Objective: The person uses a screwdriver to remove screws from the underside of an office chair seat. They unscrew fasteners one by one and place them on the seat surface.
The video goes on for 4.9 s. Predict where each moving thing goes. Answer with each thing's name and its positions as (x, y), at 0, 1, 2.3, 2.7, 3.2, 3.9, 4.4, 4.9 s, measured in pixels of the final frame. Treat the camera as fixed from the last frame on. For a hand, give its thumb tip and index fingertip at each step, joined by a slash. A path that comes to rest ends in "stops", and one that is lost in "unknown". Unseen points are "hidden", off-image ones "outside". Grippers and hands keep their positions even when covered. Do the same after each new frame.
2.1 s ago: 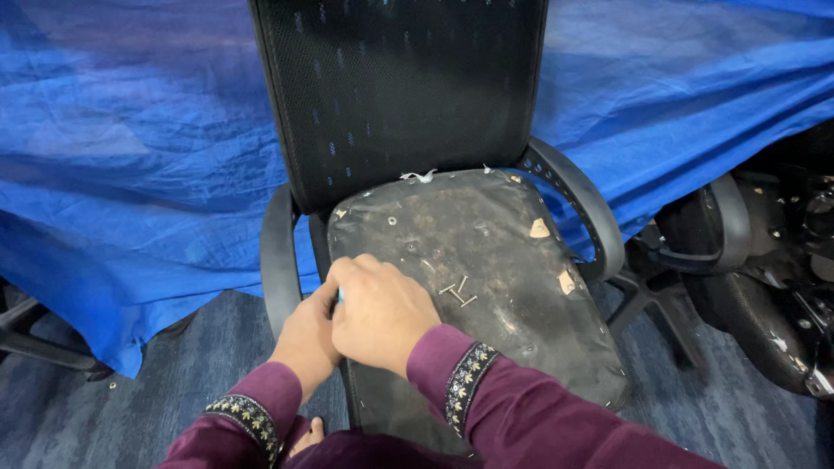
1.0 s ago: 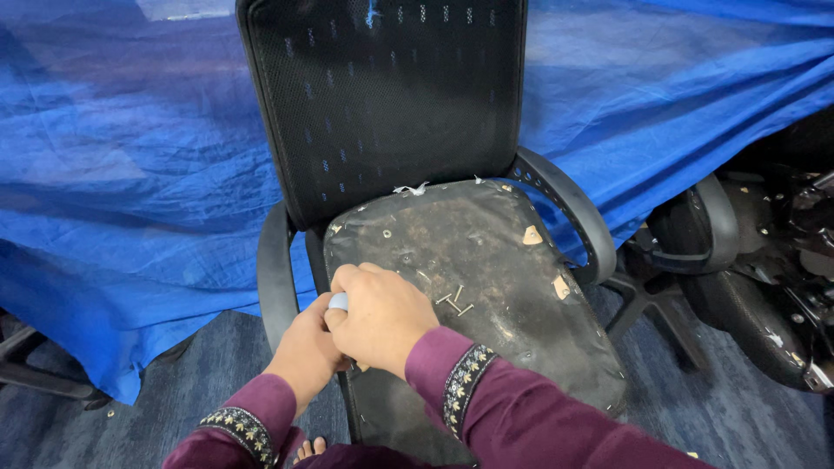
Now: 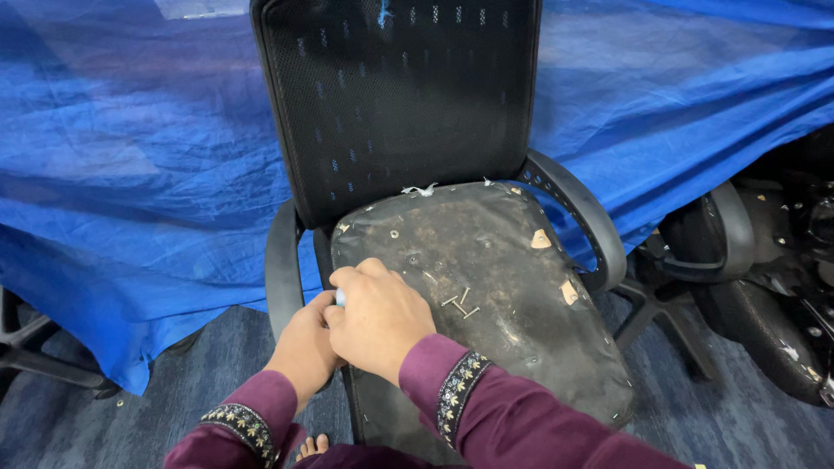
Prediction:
left hand: (361, 330)/(358, 308) (371, 338)/(361, 286) (363, 334)/(354, 310) (363, 340)/(358, 302) (363, 325)/(354, 291) (363, 327)/(356, 294) (359, 337)/(355, 309) (359, 339)/(355, 307)
right hand: (335, 313)/(338, 287) (346, 321)/(335, 309) (332, 308)/(340, 293) (344, 313)/(334, 305) (335, 315)/(336, 306) (337, 307)/(336, 293) (342, 311)/(356, 292) (349, 310)/(359, 296)

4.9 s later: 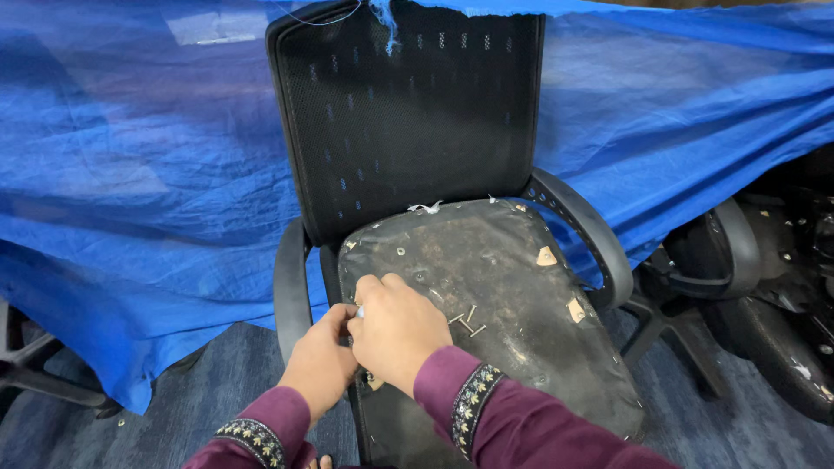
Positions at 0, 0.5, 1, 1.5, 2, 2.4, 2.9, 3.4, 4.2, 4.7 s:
teal and grey screwdriver: (360, 313) (358, 316) (359, 327) (383, 333) (403, 322) (414, 311) (497, 287) (553, 287) (562, 312) (536, 316)
metal screw: hidden hidden hidden (359, 360) (390, 349) (411, 341) (433, 333) (459, 329) (497, 323) (510, 324)
worn black chair seat panel: (472, 313) (472, 313) (472, 313) (472, 313) (472, 313) (472, 313) (472, 313) (472, 313) (472, 313) (488, 297)
left hand: (366, 352)/(361, 321) (370, 335)/(366, 311) (372, 347)/(366, 334) (373, 383)/(356, 347) (377, 422)/(365, 392) (383, 384)/(360, 356) (429, 356)/(423, 341) (480, 354)/(472, 340) (468, 374)/(450, 348) (389, 343)/(370, 326)
right hand: (357, 323)/(366, 310) (356, 327)/(361, 312) (352, 338)/(362, 318) (383, 336)/(383, 315) (409, 317)/(409, 300) (426, 302)/(427, 285) (525, 271)/(519, 259) (584, 269)/(581, 270) (591, 301)/(585, 298) (561, 307)/(558, 301)

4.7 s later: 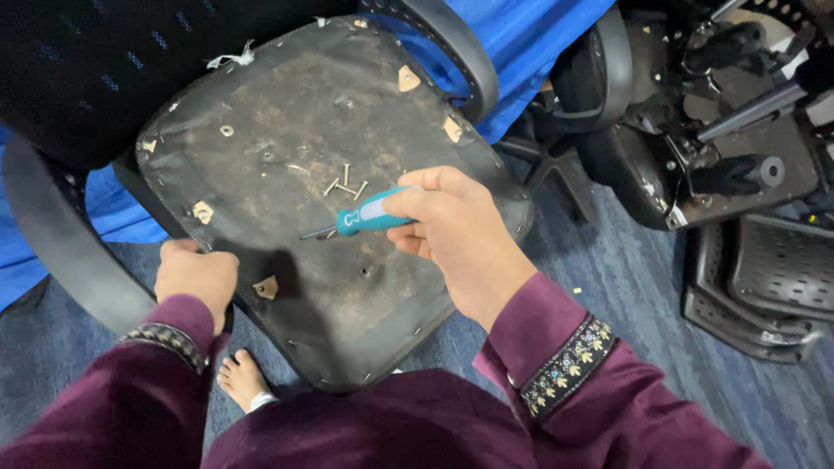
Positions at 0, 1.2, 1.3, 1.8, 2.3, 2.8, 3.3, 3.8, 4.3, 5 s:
teal and grey screwdriver: (366, 216) (339, 214) (334, 212) (246, 230) (224, 250) (223, 251) (180, 239) (175, 237) (147, 253) hidden
worn black chair seat panel: (331, 182) (326, 193) (326, 190) (298, 216) stops
left hand: (221, 261)/(189, 244) (268, 292)/(271, 301) (275, 296)/(277, 304) (238, 253)/(278, 258) (220, 245)/(249, 247) (220, 246)/(249, 251) (208, 261)/(206, 233) (200, 268)/(215, 224) (185, 261)/(192, 227) (157, 230)/(189, 200)
right hand: (393, 201)/(395, 190) (364, 200)/(373, 194) (361, 200)/(370, 191) (261, 242)/(273, 212) (229, 264)/(229, 231) (228, 264)/(228, 233) (186, 258)/(191, 230) (180, 252)/(203, 224) (165, 262)/(156, 226) (114, 227)/(154, 210)

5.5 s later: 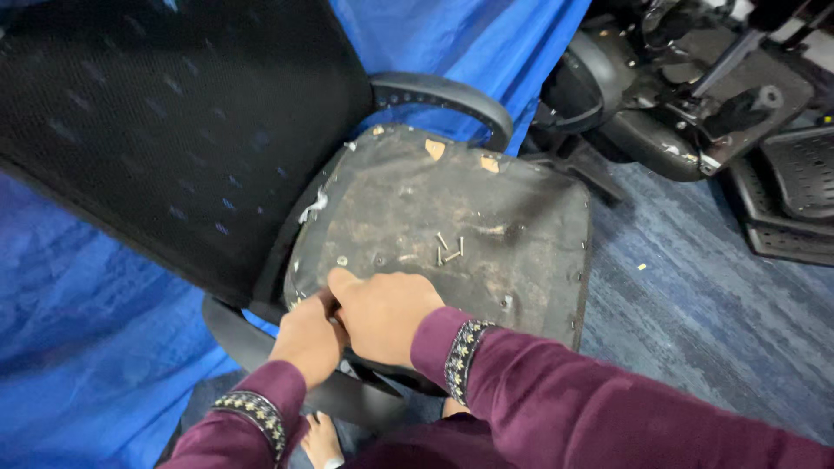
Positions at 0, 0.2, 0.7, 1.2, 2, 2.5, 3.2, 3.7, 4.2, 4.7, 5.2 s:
left hand: (346, 317)/(345, 294) (345, 320)/(349, 300) (345, 334)/(338, 324) (360, 336)/(352, 306) (348, 338)/(353, 308) (346, 324)/(340, 309) (355, 329)/(354, 316) (357, 326)/(350, 304) (355, 326)/(348, 306) (358, 325)/(351, 305) (361, 332)/(351, 315)
right hand: (345, 320)/(352, 296) (329, 304)/(360, 293) (341, 336)/(337, 309) (329, 327)/(350, 309) (324, 322)/(352, 304) (336, 326)/(337, 305) (342, 338)/(338, 308) (350, 321)/(356, 294) (340, 325)/(356, 304) (327, 317)/(352, 296) (345, 350)/(334, 312)

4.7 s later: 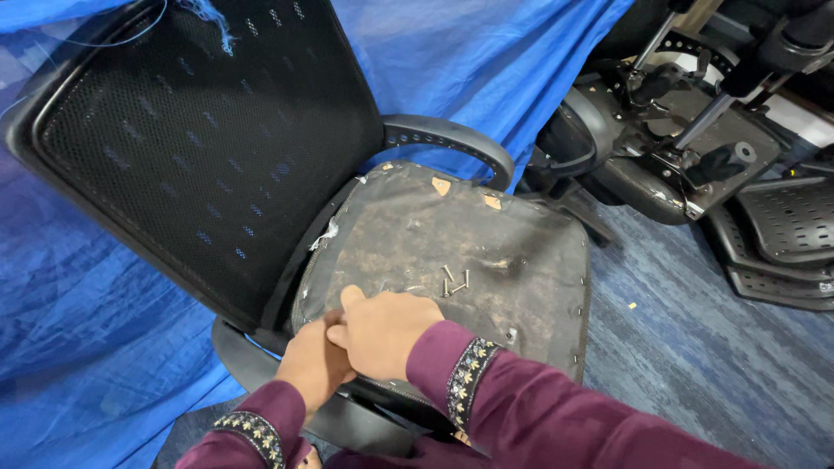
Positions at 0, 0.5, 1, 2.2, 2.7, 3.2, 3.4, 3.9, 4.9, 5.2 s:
left hand: (364, 345)/(358, 326) (366, 353)/(356, 336) (360, 348)/(358, 320) (358, 340)/(356, 327) (361, 341)/(353, 327) (363, 344)/(351, 335) (363, 354)/(347, 340) (370, 341)/(372, 326) (370, 353)/(374, 326) (379, 352)/(372, 339)
right hand: (339, 334)/(363, 315) (355, 368)/(344, 330) (352, 351)/(351, 317) (343, 322)/(365, 309) (357, 354)/(355, 321) (356, 349)/(352, 321) (353, 348)/(357, 321) (361, 348)/(362, 316) (346, 345)/(346, 336) (355, 355)/(358, 329)

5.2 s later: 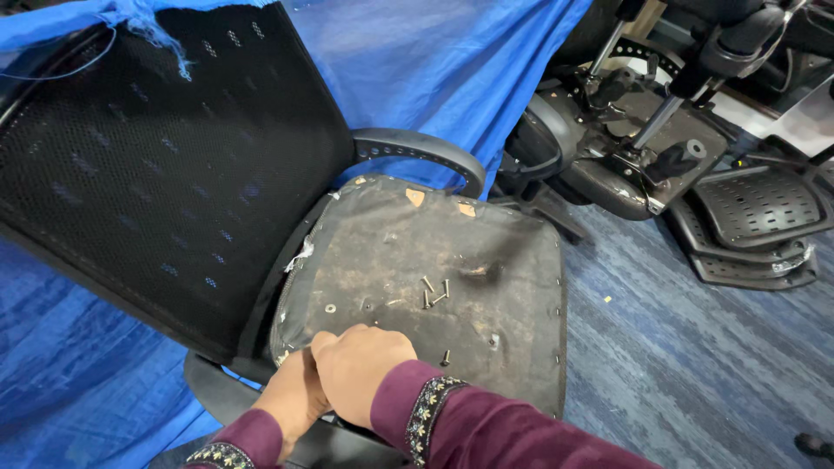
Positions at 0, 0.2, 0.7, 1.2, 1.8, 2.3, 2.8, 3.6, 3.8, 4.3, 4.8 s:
left hand: (363, 375)/(355, 363) (364, 374)/(361, 370) (358, 362)/(358, 354) (352, 375)/(357, 359) (347, 380)/(346, 356) (355, 363)/(354, 349) (361, 357)/(354, 329) (362, 357)/(346, 336) (366, 358)/(352, 337) (352, 353)/(338, 335) (362, 364)/(343, 331)
right hand: (338, 381)/(339, 355) (342, 396)/(336, 365) (339, 380)/(338, 348) (319, 362)/(352, 350) (340, 390)/(328, 351) (337, 376)/(333, 342) (340, 354)/(338, 327) (340, 355)/(335, 334) (340, 347)/(345, 329) (331, 348)/(339, 325) (323, 352)/(330, 328)

